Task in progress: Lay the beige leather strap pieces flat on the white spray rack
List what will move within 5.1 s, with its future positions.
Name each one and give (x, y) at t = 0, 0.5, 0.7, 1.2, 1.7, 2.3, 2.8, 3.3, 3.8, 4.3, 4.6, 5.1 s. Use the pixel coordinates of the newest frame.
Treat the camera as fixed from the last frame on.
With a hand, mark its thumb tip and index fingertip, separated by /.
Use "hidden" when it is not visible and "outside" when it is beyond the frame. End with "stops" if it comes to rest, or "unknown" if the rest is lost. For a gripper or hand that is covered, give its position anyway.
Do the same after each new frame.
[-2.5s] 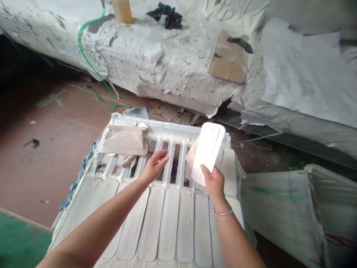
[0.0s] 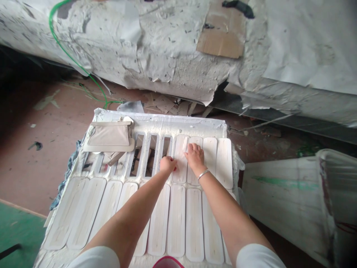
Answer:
beige leather piece with white oblong base: (180, 158) (176, 159) (172, 155) (156, 153) stops
beige leather piece with white oblong base: (109, 137) (109, 137) (109, 137) (113, 134) (106, 132) (93, 129) (79, 119) (83, 123) (159, 153) (163, 160) (158, 150) (159, 153)
beige leather piece with white oblong base: hidden hidden hidden hidden hidden (104, 150) (110, 142) (106, 142) (112, 137) stops
left hand: (175, 162)/(175, 164) (175, 162)/(174, 162) (178, 166)/(177, 164) (105, 137)/(97, 132) unknown
right hand: (185, 153)/(187, 146) (181, 149)/(181, 138) (181, 150)/(181, 140) (177, 173)/(177, 163) (133, 154)/(137, 151) (106, 142)/(107, 131) (108, 127)/(117, 131) (124, 145)/(129, 147) (167, 167)/(169, 175) (169, 171)/(170, 177) (165, 163)/(169, 170) (176, 164)/(178, 167)

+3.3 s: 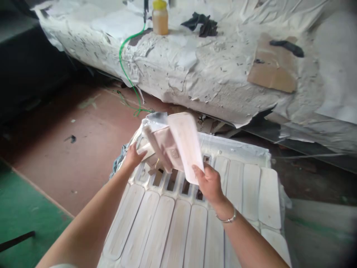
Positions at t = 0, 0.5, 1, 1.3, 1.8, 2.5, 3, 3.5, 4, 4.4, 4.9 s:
beige leather piece with white oblong base: (181, 147) (228, 183) (226, 189) (218, 177) (223, 181) (217, 178) stops
beige leather piece with white oblong base: (150, 153) (157, 150) (157, 150) (157, 150) (157, 150) (157, 150) (156, 150) (164, 197) (200, 177) (202, 191) (202, 195)
left hand: (145, 151)/(139, 143) (196, 184)/(195, 177) (206, 192)/(204, 187) (203, 187)/(200, 188) (201, 186)/(198, 187) (188, 168)/(183, 165) (149, 154)/(142, 155) (157, 200)/(158, 197) (180, 181)/(178, 175) (189, 181)/(190, 184) (193, 180)/(191, 186)
right hand: (194, 168)/(192, 169) (221, 195)/(219, 203) (215, 198)/(212, 203) (207, 186)/(209, 194) (218, 189)/(219, 193) (211, 177)/(213, 167) (195, 180)/(196, 171) (181, 193)/(183, 199) (199, 184)/(203, 194) (205, 193)/(203, 194) (208, 193)/(204, 188)

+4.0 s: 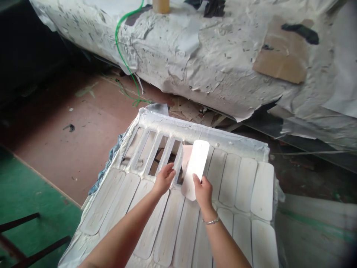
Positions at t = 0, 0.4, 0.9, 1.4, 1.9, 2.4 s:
beige leather piece with white oblong base: (195, 168) (196, 182) (196, 186) (190, 166) (186, 164) (186, 164)
left hand: (175, 171)/(174, 165) (183, 172)/(185, 174) (188, 171)/(186, 177) (184, 172)/(181, 174) (181, 169)/(179, 173) (180, 169)/(178, 170)
right hand: (193, 175)/(197, 185) (198, 183)/(196, 184) (200, 183)/(197, 178) (190, 170)/(189, 169) (191, 171)/(192, 177) (202, 159)/(202, 152)

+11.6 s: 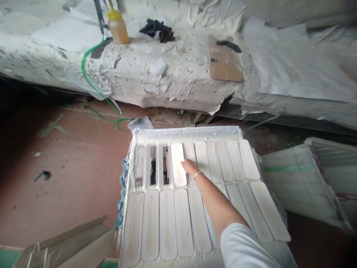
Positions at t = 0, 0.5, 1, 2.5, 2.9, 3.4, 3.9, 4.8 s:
beige leather piece with white oblong base: hidden hidden outside (125, 156) (127, 161) (127, 157) (131, 163) (129, 162)
beige leather piece with white oblong base: hidden hidden (8, 264) (55, 221) (61, 227) (57, 231) stops
beige leather piece with white oblong base: hidden hidden (20, 236) (56, 195) (60, 201) (56, 206) (54, 206) (57, 203)
right hand: (178, 163)/(181, 166) (180, 162)/(183, 164) (176, 169)/(177, 168) (130, 165)/(140, 156) (132, 167)/(138, 162) (123, 165)/(140, 160) (139, 164)/(141, 166) (138, 164)/(139, 163)

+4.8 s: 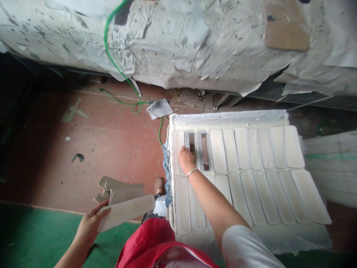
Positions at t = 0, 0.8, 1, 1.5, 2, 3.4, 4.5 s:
beige leather piece with white oblong base: (126, 210) (154, 214) (150, 211) (216, 150) (199, 143) (193, 150) (197, 151)
beige leather piece with white oblong base: (119, 188) (145, 174) (150, 173) (124, 172) (131, 178) (137, 177) (153, 181)
left hand: (111, 207)/(110, 200) (134, 195)/(135, 181) (140, 193)/(141, 179) (115, 180)/(116, 177) (128, 182)/(127, 181) (136, 184)/(135, 182) (147, 187)/(146, 184)
right hand: (183, 153)/(182, 151) (173, 204)/(176, 177) (163, 217)/(159, 189) (206, 161)/(212, 146) (192, 152)/(200, 148) (197, 151)/(198, 150) (155, 201)/(160, 173)

